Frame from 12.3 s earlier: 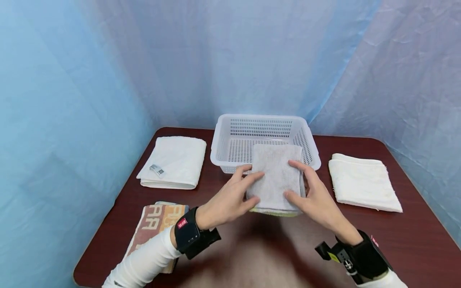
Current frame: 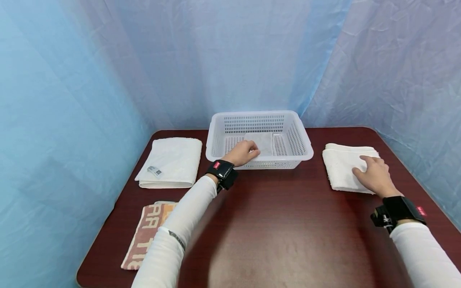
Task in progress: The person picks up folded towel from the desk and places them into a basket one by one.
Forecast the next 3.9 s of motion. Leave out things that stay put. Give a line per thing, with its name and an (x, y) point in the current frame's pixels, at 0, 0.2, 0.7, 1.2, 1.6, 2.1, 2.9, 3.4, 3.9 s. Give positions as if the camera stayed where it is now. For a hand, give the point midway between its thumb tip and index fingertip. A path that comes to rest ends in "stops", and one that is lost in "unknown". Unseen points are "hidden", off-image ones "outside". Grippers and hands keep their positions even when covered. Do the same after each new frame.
right hand: (359, 163) (360, 164) (358, 171) (357, 174) (356, 174) (356, 175) (355, 177) (355, 179) (354, 182)

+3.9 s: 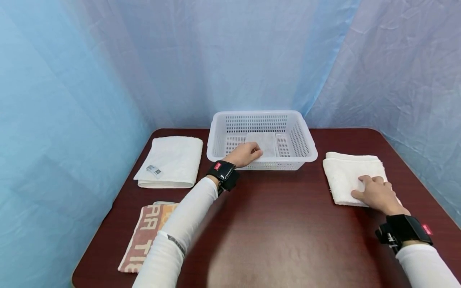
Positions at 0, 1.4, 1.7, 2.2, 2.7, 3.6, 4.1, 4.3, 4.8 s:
folded plain cream-white towel: (357, 179) (357, 183) (357, 185) (356, 188) (355, 191) (352, 196) (350, 199) (350, 201) (346, 206)
right hand: (359, 185) (358, 189) (358, 191) (357, 194) (356, 198) (354, 202) (353, 206) (353, 207) (350, 212)

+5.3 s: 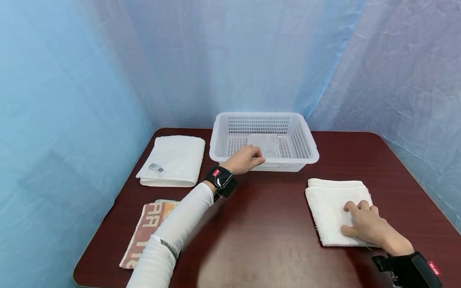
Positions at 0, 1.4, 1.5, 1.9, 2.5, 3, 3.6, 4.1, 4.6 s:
folded plain cream-white towel: (343, 212) (330, 215) (330, 215) (325, 216) (320, 216) (315, 216) (311, 216) (308, 216) (307, 216)
left hand: (264, 160) (264, 160) (264, 159) (264, 159) (264, 160) (264, 160) (262, 159) (260, 167) (263, 181)
right hand: (344, 217) (331, 221) (330, 221) (326, 223) (321, 223) (316, 223) (311, 223) stops

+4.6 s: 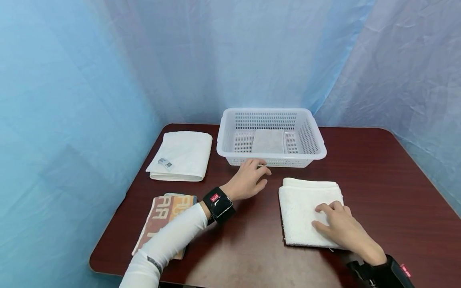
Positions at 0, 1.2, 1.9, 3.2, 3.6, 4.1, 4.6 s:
folded plain cream-white towel: (313, 212) (314, 213) (307, 212) (298, 213) (296, 214) (291, 215) (289, 217)
left hand: (269, 177) (275, 201) (271, 202) (269, 199) (268, 198) stops
right hand: (315, 217) (327, 215) (318, 214) (320, 206) (320, 205) (314, 205) (310, 208)

